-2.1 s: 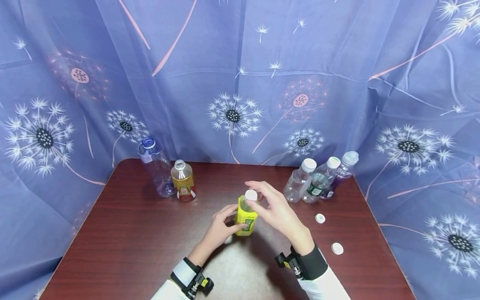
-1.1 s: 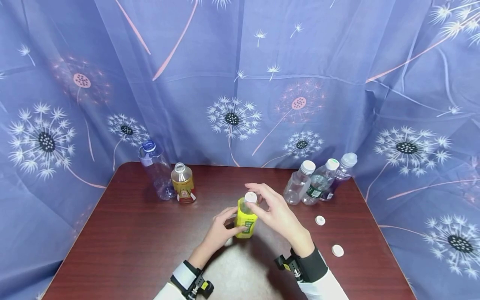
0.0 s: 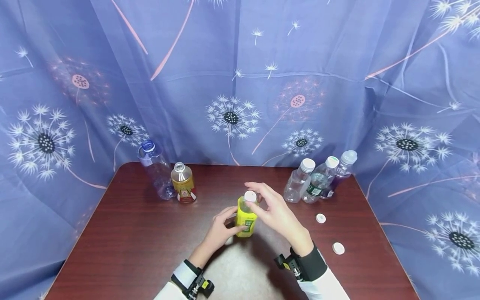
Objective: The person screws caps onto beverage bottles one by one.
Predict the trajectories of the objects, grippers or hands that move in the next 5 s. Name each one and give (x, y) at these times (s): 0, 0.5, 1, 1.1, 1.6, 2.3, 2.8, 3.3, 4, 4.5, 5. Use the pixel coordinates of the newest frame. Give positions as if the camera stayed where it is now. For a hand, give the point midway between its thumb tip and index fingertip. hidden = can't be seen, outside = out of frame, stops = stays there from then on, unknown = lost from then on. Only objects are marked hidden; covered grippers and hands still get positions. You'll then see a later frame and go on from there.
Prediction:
right hand: (248, 194) (248, 194) (248, 193) (249, 193) (248, 193) (249, 193) (248, 194) (249, 194) (251, 197) (251, 197) (253, 209)

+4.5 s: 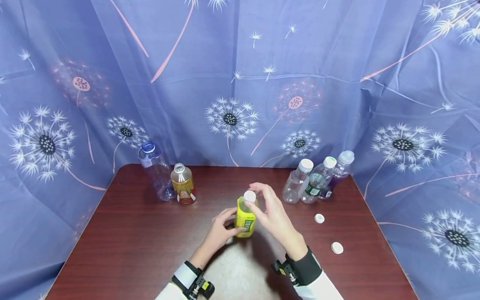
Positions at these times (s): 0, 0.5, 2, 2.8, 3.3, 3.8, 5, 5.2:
yellow-labeled bottle: (246, 217) (248, 216) (306, 196) (307, 193) stops
small white bottle cap: (250, 196) (251, 198) (318, 176) stops
left hand: (247, 218) (247, 219) (228, 205) (228, 208) (228, 212) (229, 214) (167, 186) (153, 176)
right hand: (251, 196) (252, 209) (316, 189) (316, 186) (324, 189) (285, 205) (263, 224) (264, 223)

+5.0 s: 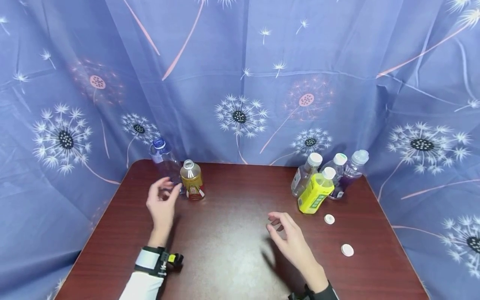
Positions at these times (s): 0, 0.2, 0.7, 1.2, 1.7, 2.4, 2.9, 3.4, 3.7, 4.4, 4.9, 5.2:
tall clear blue bottle: (167, 167) (167, 167) (167, 168) (167, 169) (164, 176) (175, 195) (193, 202) (212, 203) (222, 203) (243, 205) (250, 205) (250, 205)
left hand: (177, 182) (163, 172) (167, 168) (168, 170) (167, 179) (178, 199) (196, 205) (214, 208) (224, 209) (242, 210) (249, 209) (249, 210)
right hand: (271, 223) (271, 222) (274, 218) (278, 220) (277, 223) (275, 227) (277, 227) (277, 228) (279, 230) (283, 229) (293, 229) (320, 225)

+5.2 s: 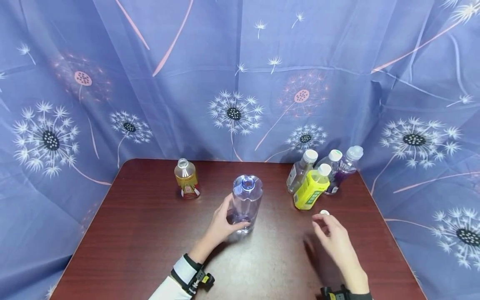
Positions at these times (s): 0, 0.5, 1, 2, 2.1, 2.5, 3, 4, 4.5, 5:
large white bottle cap: (342, 244) (342, 244) (338, 242) (286, 194) (277, 189) (252, 181) stops
right hand: (316, 222) (338, 236) (339, 241) (286, 192) (277, 187) (253, 180) (250, 185) stops

